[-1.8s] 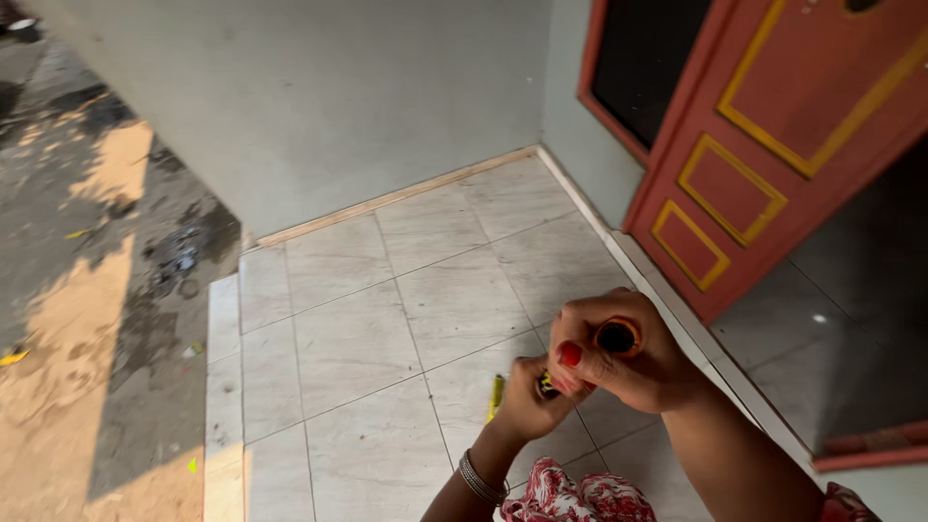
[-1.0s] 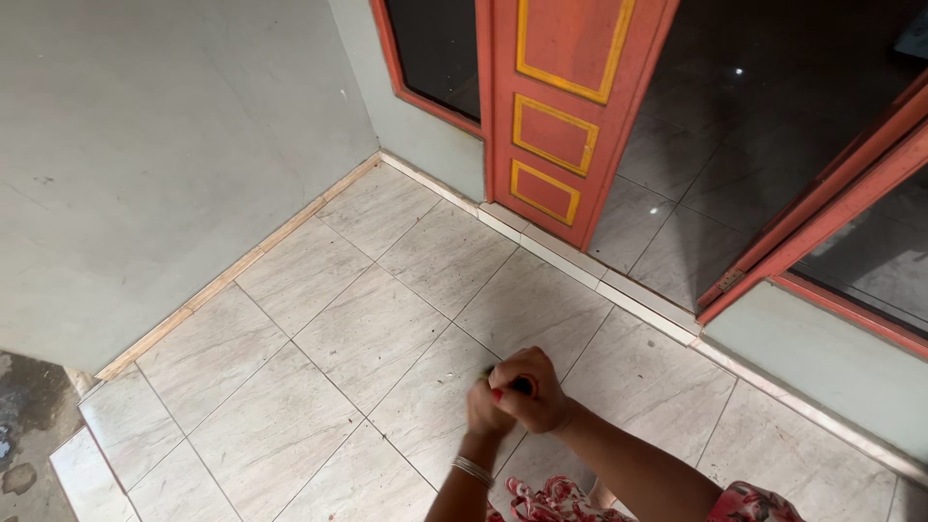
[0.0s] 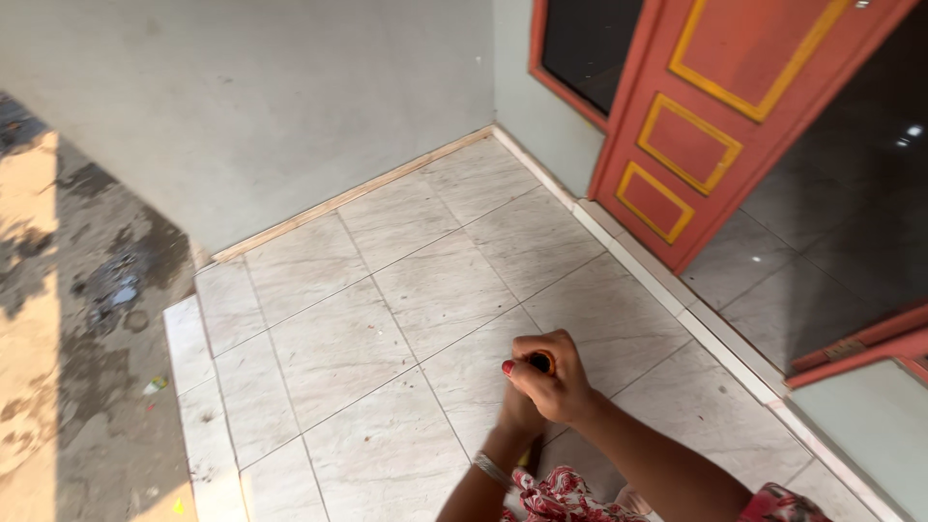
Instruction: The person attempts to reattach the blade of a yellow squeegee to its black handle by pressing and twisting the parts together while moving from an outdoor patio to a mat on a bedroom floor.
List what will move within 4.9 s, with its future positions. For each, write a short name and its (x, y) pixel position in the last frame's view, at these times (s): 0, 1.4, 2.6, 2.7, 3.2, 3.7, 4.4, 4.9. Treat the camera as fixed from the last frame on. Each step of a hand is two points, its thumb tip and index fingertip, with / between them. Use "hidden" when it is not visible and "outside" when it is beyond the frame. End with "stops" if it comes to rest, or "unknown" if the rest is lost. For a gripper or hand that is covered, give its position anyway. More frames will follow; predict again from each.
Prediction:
yellow broom with patterned handle: (532, 406) (513, 252) (523, 181) (517, 169) (606, 134) (511, 127) (661, 110) (615, 61)
left hand: (552, 378)/(544, 370) (541, 256)/(537, 263) (547, 199)/(542, 207) (549, 180)/(544, 188) (628, 160)/(626, 161) (543, 146)/(539, 154) (678, 137)/(688, 127) (644, 82)/(637, 87)
right hand: (506, 363)/(524, 371) (566, 211)/(579, 221) (567, 141)/(573, 152) (580, 126)/(587, 136) (591, 66)/(607, 75) (561, 91)/(565, 100) (655, 28)/(659, 35) (658, 31)/(653, 37)

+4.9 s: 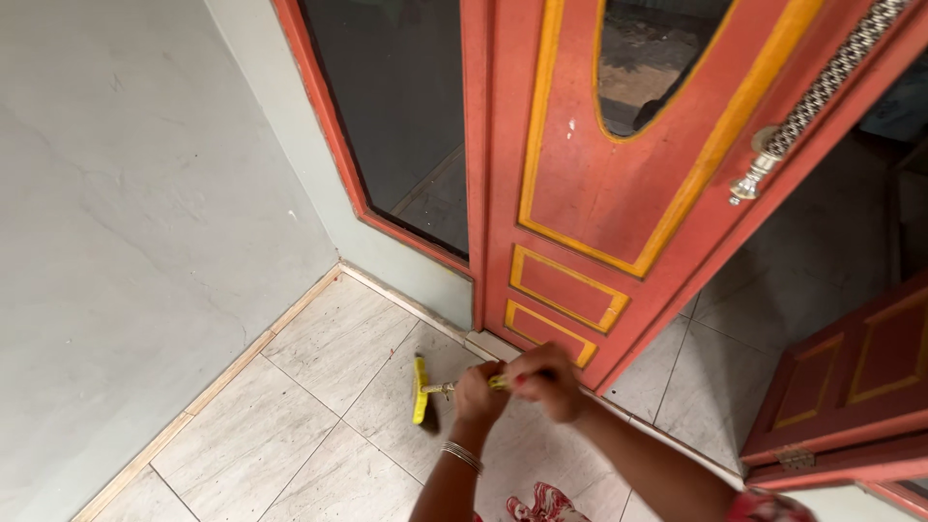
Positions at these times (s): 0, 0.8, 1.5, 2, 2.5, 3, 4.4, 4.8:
yellow broom with patterned handle: (467, 386) (332, 425) (351, 356) (243, 380) (373, 288) (334, 261) (233, 180) (200, 172)
left hand: (515, 371)/(506, 372) (376, 409)/(379, 412) (408, 344)/(407, 340) (309, 364)/(304, 373) (416, 307)/(415, 311) (381, 265)/(380, 267) (276, 188)/(276, 186) (252, 190)/(250, 190)
right hand: (522, 381)/(518, 388) (315, 411)/(330, 413) (302, 298)/(324, 311) (280, 337)/(285, 353) (352, 222)/(352, 239) (345, 232)/(359, 244) (197, 129)/(211, 135) (182, 135)/(193, 142)

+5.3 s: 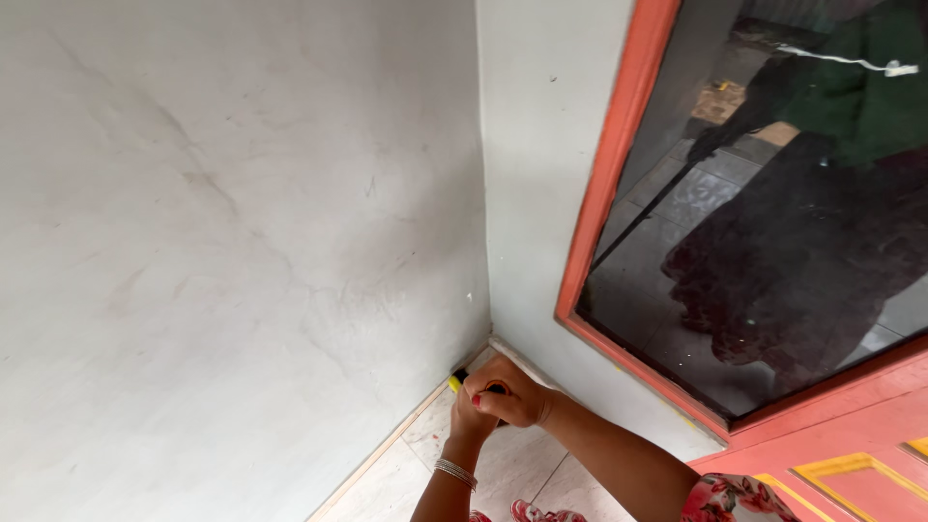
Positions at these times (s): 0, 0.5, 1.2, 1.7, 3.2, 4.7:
yellow broom with patterned handle: (476, 396) (448, 464) (576, 468) outside outside hidden
left hand: (502, 384)/(495, 382) (486, 416)/(485, 421) (598, 440)/(594, 438) outside outside outside
right hand: (481, 400)/(492, 400) (523, 378)/(538, 392) (555, 459)/(577, 460) outside outside unknown

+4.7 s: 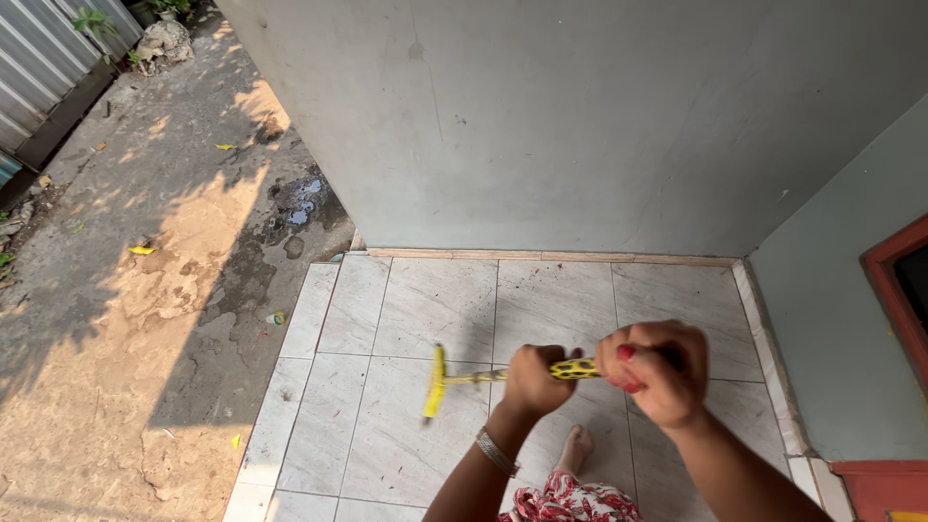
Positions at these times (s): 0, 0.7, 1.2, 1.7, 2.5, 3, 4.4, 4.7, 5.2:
yellow broom with patterned handle: (525, 374) (535, 261) (588, 186) (630, 184) (463, 135) (491, 89) (360, 128) (326, 122) (331, 55)
left hand: (579, 355)/(562, 375) (558, 268)/(549, 273) (622, 183)/(610, 196) (635, 203)/(637, 194) (504, 135)/(487, 155) (513, 95)/(513, 95) (382, 137)/(379, 146) (346, 130)/(344, 142) (359, 76)/(356, 99)
right hand: (630, 352)/(657, 376) (561, 226)/(575, 236) (669, 105)/(692, 122) (606, 137)/(623, 144) (539, 89)/(541, 101) (469, 43)/(485, 54) (339, 69)/(356, 79) (329, 79)/(345, 85) outside

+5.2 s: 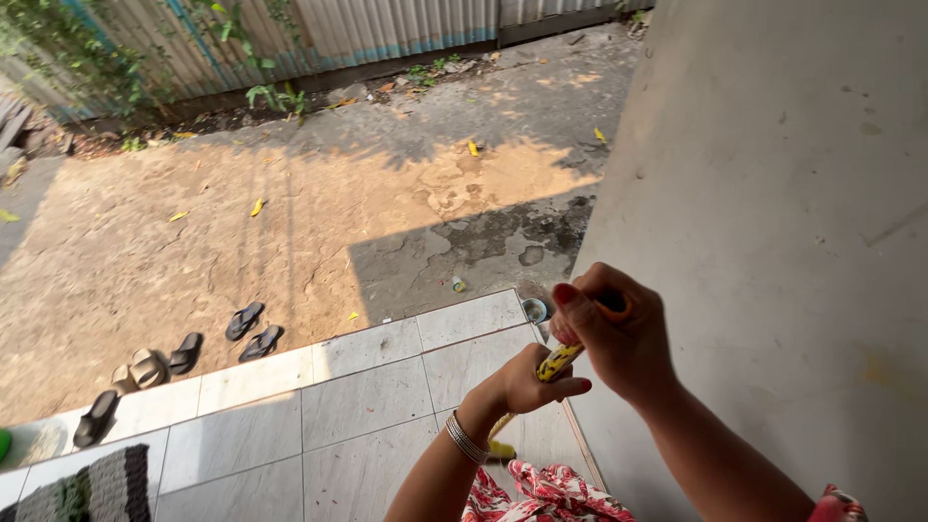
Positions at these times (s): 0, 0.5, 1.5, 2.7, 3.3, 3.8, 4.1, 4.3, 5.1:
yellow broom with patterned handle: (544, 371) (461, 383) outside outside outside (265, 360) (279, 386) (309, 363) (205, 414)
left hand: (584, 388)/(549, 398) (484, 367)/(474, 366) outside outside (278, 479)/(276, 491) (299, 335)/(303, 340) (303, 345)/(312, 360) (330, 338)/(336, 349) (238, 369)/(241, 385)
right hand: (566, 296)/(575, 321) (471, 393)/(487, 398) outside outside outside (212, 335)/(257, 329) (242, 297)/(278, 300) (270, 308)/(298, 306) (148, 337)/(199, 334)

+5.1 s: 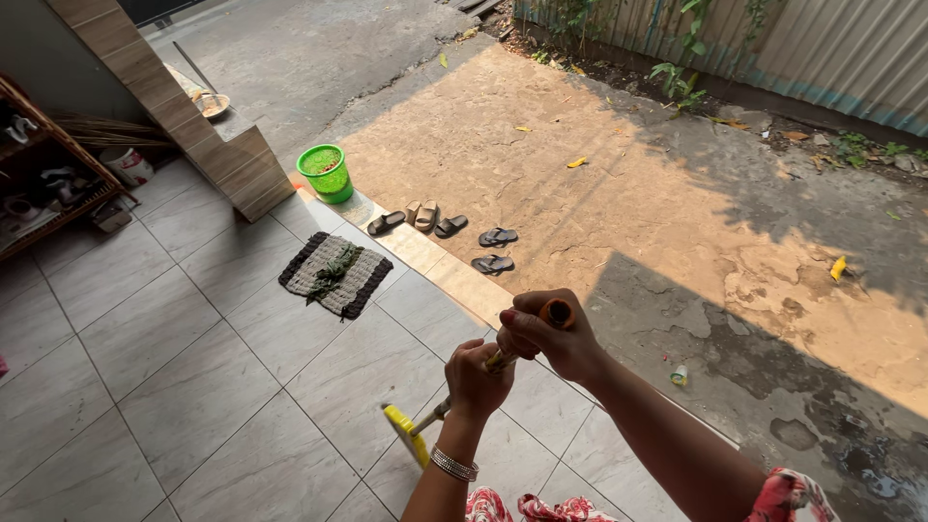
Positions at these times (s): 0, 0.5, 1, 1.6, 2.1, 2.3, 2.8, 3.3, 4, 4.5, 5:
yellow broom with patterned handle: (474, 383) (381, 343) (379, 285) (267, 326) (362, 253) (362, 219) (402, 214) (408, 166) (444, 102) (455, 122) (506, 156)
left hand: (510, 351)/(502, 365) (413, 336)/(410, 344) (420, 288)/(416, 297) (308, 312)/(311, 326) (372, 256)/(391, 250) (397, 230)/(401, 234) (429, 221)/(430, 229) (432, 175)/(438, 182) (466, 127)/(468, 131) (472, 146)/(471, 144) (521, 180)/(522, 180)
right hand: (506, 315)/(535, 342) (366, 309)/(393, 321) (329, 268)/(357, 276) (281, 263)/(297, 282) (298, 236)/(321, 247) (329, 171)/(353, 190) (387, 167)/(407, 180) (417, 116)/(427, 134) (452, 62)/(467, 73) (467, 111)/(468, 122) (504, 116)/(512, 125)

